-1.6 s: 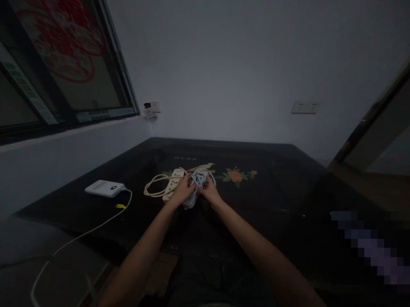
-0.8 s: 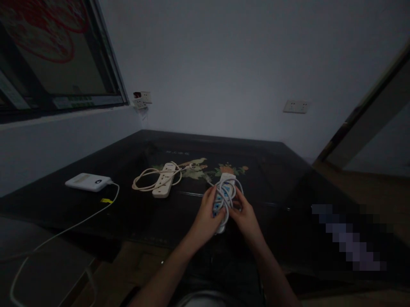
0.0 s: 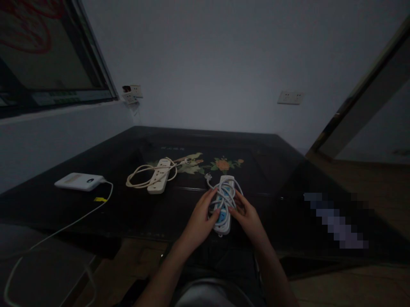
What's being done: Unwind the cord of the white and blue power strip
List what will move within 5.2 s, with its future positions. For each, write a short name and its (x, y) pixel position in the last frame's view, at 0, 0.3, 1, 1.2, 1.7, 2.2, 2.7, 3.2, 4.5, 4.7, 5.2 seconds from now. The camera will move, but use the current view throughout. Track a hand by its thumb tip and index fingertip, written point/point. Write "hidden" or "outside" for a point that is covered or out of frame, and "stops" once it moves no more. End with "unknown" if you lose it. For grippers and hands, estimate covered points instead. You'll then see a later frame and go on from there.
left hand: (219, 209)/(218, 189) (214, 206)/(215, 190) (205, 202)/(205, 190) (205, 203)/(205, 191) (208, 206)/(209, 194) (200, 213)/(206, 208) (212, 223)/(220, 223) (216, 219)/(215, 204) (224, 218)/(223, 198) (223, 215)/(223, 198) (224, 219)/(228, 207)
right hand: (228, 208)/(231, 189) (229, 208)/(231, 194) (238, 209)/(236, 199) (236, 209)/(235, 200) (245, 202)/(240, 197) (237, 195)/(231, 193) (196, 178)/(196, 178) (199, 177)/(200, 176) (281, 201)/(278, 192) (280, 201)/(279, 190) (280, 202)/(283, 192)

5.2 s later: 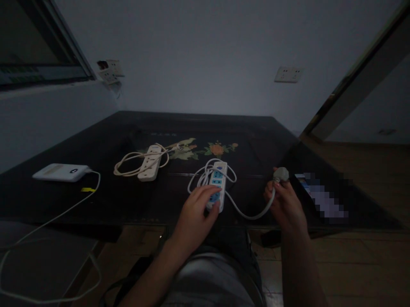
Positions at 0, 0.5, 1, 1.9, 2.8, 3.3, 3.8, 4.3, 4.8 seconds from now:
white and blue power strip with cord: (217, 185) (218, 182) (214, 180) (215, 183) (218, 186) (225, 202) (231, 208) (219, 189) (221, 189)
left hand: (217, 201)/(221, 190) (217, 200)/(220, 183) (209, 194)/(209, 180) (210, 199)/(213, 184) (210, 202)/(215, 187) (210, 223)/(221, 205) (214, 228)/(231, 214) (201, 203)/(218, 189) (213, 202)/(216, 179)
right hand: (273, 182)/(276, 173) (268, 183)/(271, 173) (276, 151)/(291, 143) (240, 131)/(245, 115) (241, 172)/(237, 170) (240, 159)/(237, 157) (237, 156)/(235, 154) (235, 158)/(234, 156) (243, 164)/(236, 161)

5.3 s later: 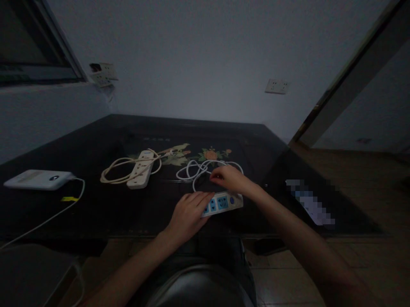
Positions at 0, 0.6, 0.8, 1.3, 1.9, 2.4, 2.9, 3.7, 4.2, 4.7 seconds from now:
white and blue power strip with cord: (219, 204) (223, 213) (221, 214) (217, 214) (217, 213) (213, 210) (207, 209) stops
left hand: (205, 214)/(214, 195) (208, 222)/(221, 204) (208, 224)/(219, 205) (204, 225)/(213, 205) (208, 227)/(220, 206) (207, 221)/(217, 202) (196, 158)/(200, 152) (193, 165)/(200, 162) (202, 167)/(201, 168) (203, 164)/(208, 161)
right hand: (213, 180)/(211, 182) (210, 195)/(210, 191) (214, 182)/(212, 181) (216, 179)/(212, 176) (237, 158)/(234, 159) (222, 162)/(226, 162) (231, 157)/(231, 161) (253, 143)/(249, 144) (214, 170)/(214, 170) (210, 170)/(209, 168)

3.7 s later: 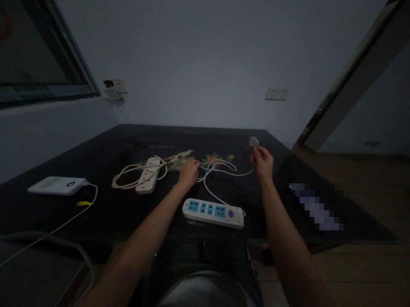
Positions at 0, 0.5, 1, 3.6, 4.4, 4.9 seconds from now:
left hand: (197, 171)/(204, 167) (206, 172)/(205, 173) (207, 169)/(211, 166) (131, 15)/outside (182, 89)/(177, 75) (165, 74)/(158, 70)
right hand: (253, 148)/(251, 149) (218, 175)/(217, 175) (213, 175)/(212, 173) (214, 184)/(209, 179) (201, 173)/(202, 169) (215, 166)/(213, 167)

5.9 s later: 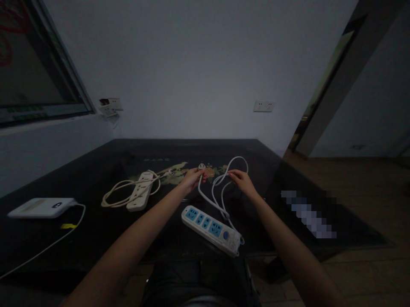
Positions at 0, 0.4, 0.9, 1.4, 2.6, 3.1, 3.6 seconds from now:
left hand: (208, 171)/(206, 173) (204, 181)/(200, 184) (220, 171)/(219, 177) (225, 174)/(224, 176) (199, 151)/(198, 153) (188, 152)/(189, 151) (198, 165)/(198, 160)
right hand: (230, 174)/(226, 174) (227, 177)/(224, 177) (228, 177)/(228, 174) (232, 175)/(237, 173) (299, 119)/(307, 118) unknown

